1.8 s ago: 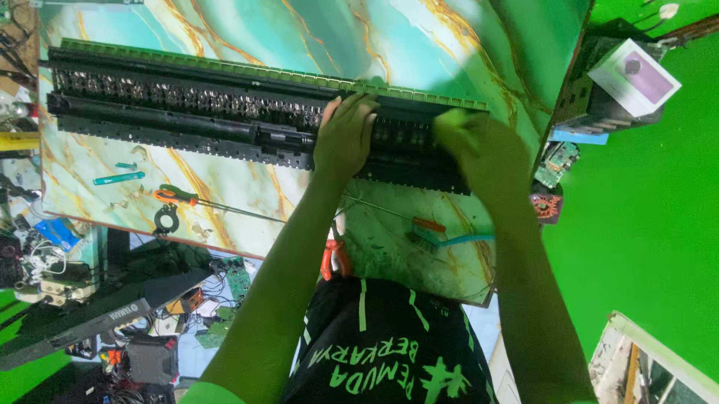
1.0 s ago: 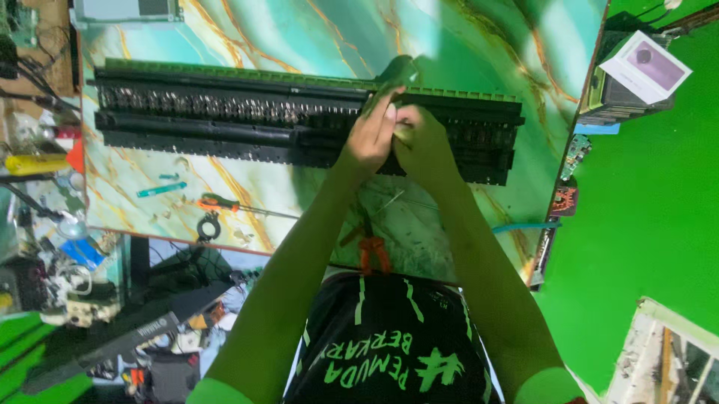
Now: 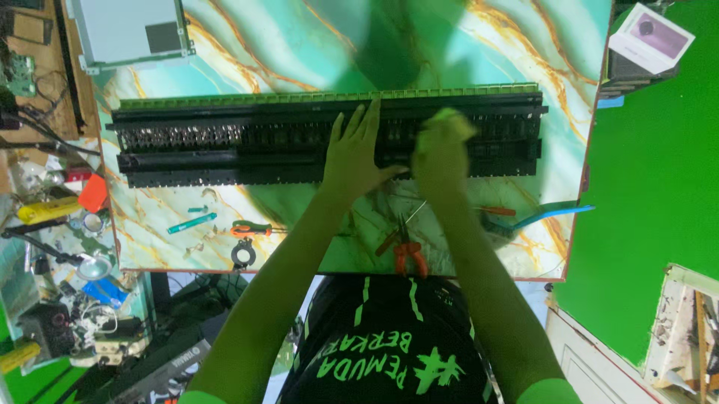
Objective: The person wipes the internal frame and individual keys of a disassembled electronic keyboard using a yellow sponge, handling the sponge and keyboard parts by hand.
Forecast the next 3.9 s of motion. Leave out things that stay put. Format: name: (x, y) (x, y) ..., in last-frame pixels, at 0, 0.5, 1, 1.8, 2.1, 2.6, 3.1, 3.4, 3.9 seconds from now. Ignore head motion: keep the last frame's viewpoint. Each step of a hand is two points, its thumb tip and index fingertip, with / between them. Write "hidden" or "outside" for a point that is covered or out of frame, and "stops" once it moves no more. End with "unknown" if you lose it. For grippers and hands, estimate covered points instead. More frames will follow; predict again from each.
yellow sponge: (452, 126) (387, 128) (405, 120) (374, 132) (366, 128) (336, 129) (305, 132) (298, 135) (284, 133)
left hand: (403, 170)/(377, 99) (388, 149)/(371, 104) (394, 134)/(404, 117) (359, 142)/(383, 127) (358, 143)/(378, 124) (315, 150)/(331, 127) (287, 149)/(307, 127) (279, 151)/(303, 127) (280, 146)/(287, 130)
right hand: (429, 147)/(438, 122) (433, 140)/(441, 104) (402, 155)/(422, 103) (406, 149)/(420, 103) (406, 148)/(421, 104) (399, 147)/(413, 101) (394, 148)/(410, 104) (397, 148)/(413, 102) (333, 157)/(346, 102)

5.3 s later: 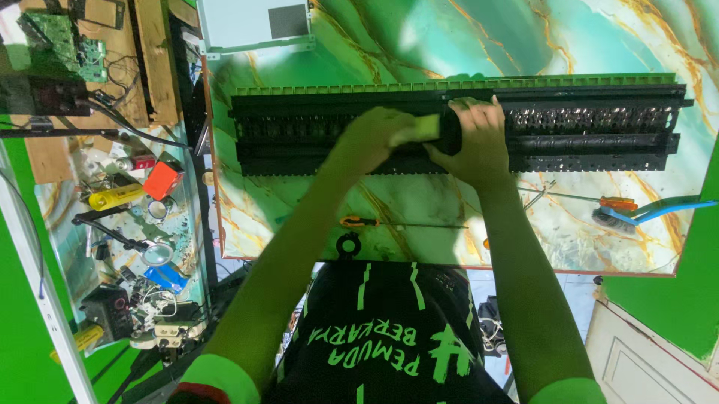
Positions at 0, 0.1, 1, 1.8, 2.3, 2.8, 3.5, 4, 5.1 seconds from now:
yellow sponge: (419, 129) (377, 119) (417, 126) (345, 125) (383, 114) (385, 120) (372, 127) (350, 127) (327, 122)
left hand: (397, 132)/(414, 121) (369, 129)/(382, 120) (384, 131)/(396, 116) (328, 136)/(332, 129) (357, 125)/(361, 109) (360, 127)/(370, 105) (352, 139)/(359, 124) (327, 130)/(337, 116) (306, 129)/(310, 113)
right hand: (426, 148)/(451, 104) (426, 146)/(450, 103) (425, 145)/(448, 110) (424, 139)/(445, 104) (425, 133)/(443, 95) (414, 142)/(438, 98) (360, 162)/(392, 96) (347, 167)/(394, 102) (350, 167)/(402, 99)

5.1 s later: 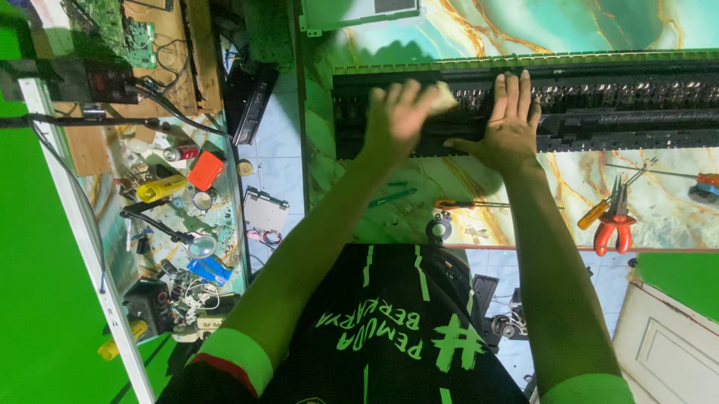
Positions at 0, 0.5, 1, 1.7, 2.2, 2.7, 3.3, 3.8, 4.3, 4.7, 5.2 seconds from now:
yellow sponge: (438, 99) (425, 110) (363, 92) (333, 101) (313, 99) (364, 142) (359, 144) (365, 136) (399, 110) (378, 118) (332, 114)
left hand: (413, 107)/(420, 90) (400, 112)/(404, 96) (347, 112)/(347, 93) (328, 110)/(328, 98) (324, 108)/(325, 89) (353, 156)/(359, 147) (360, 168)/(365, 151) (365, 156)/(371, 143) (377, 119)/(398, 104) (360, 123)/(374, 103) (323, 128)/(317, 99)

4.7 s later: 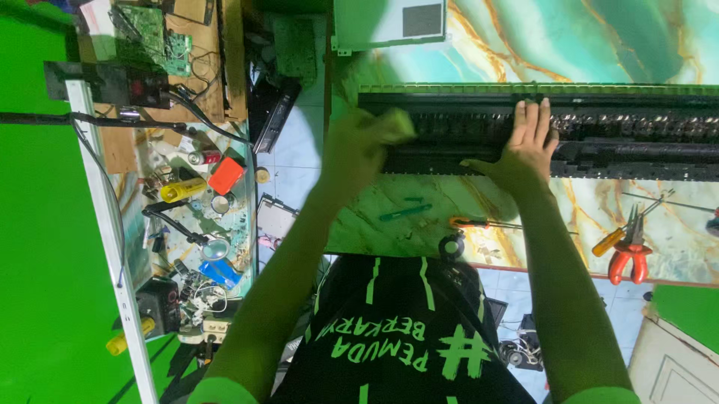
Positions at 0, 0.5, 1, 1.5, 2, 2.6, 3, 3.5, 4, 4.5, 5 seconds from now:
yellow sponge: (393, 127) (349, 120) (491, 165) (455, 128) (435, 80) (352, 66) (342, 76) (342, 84) (331, 89) (420, 70) (448, 90)
left hand: (375, 131)/(390, 113) (339, 133)/(336, 105) (474, 176)/(460, 147) (416, 146)/(413, 132) (415, 136)/(423, 108) (424, 137)/(425, 110) (423, 139)/(425, 115) (423, 141)/(425, 114) (420, 151)/(419, 132) (421, 142)/(423, 113) (422, 145)/(424, 115)
right hand: (466, 156)/(529, 96) (465, 152)/(527, 88) (502, 183)/(499, 150) (471, 142)/(474, 117) (455, 88)/(451, 65) (376, 81)/(375, 68) (366, 82)/(359, 59) (362, 88)/(353, 71) (361, 94)/(347, 76) (432, 77)/(423, 61) (464, 91)/(465, 78)

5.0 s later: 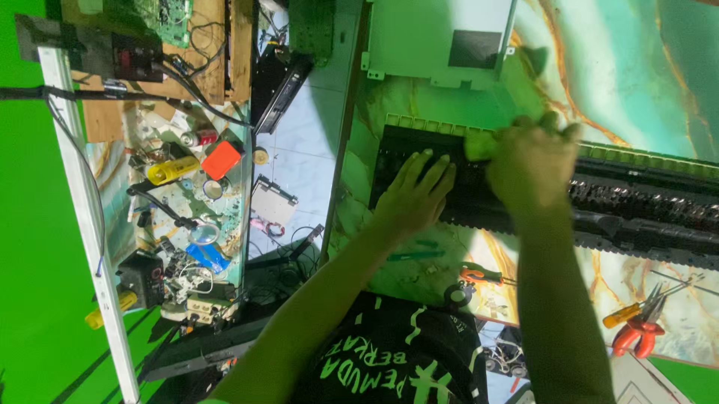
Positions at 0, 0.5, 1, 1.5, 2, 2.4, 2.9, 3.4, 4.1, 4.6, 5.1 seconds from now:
yellow sponge: (482, 145) (483, 148) (345, 117) (376, 93) (407, 94) (386, 102) (427, 129) (443, 133) (529, 149) (529, 162) (526, 143)
left hand: (441, 198)/(449, 168) (442, 198)/(451, 168) (440, 202)/(443, 172) (442, 198)/(448, 171) (442, 193)/(448, 167) (440, 190)/(448, 164) (434, 190)/(443, 159) (429, 185)/(437, 156) (441, 178)/(450, 155) (498, 135)/(494, 99) (495, 139)/(494, 99)
right hand: (500, 151)/(504, 135) (496, 156)/(496, 134) (373, 136)/(368, 110) (388, 118)/(398, 104) (415, 113)/(419, 96) (411, 123)/(409, 108) (450, 131)/(437, 116) (476, 146)/(464, 127) (549, 167)/(546, 142) (554, 167)/(548, 142) (553, 157)/(548, 139)

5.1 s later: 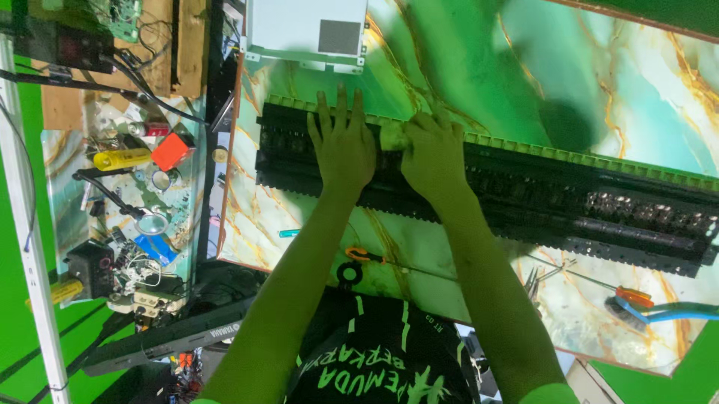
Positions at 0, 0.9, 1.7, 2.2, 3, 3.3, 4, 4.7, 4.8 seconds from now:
yellow sponge: (393, 136) (404, 135) (482, 150) (430, 143) (477, 138) (511, 158) (508, 155) (499, 148) (520, 158)
left hand: (365, 131)/(358, 92) (378, 134)/(378, 118) (397, 141)/(394, 125) (395, 144)/(390, 128) (395, 136)/(389, 123) (395, 132)/(388, 121) (398, 132)/(393, 120) (462, 137)/(462, 116) (483, 140)/(486, 110)
right hand: (418, 150)/(413, 133) (432, 145)/(427, 126) (492, 154)/(507, 164) (480, 152)/(467, 149) (504, 154)/(489, 133) (528, 168)/(521, 154) (529, 166)/(516, 142) (541, 164)/(529, 141) (550, 170)/(544, 154)

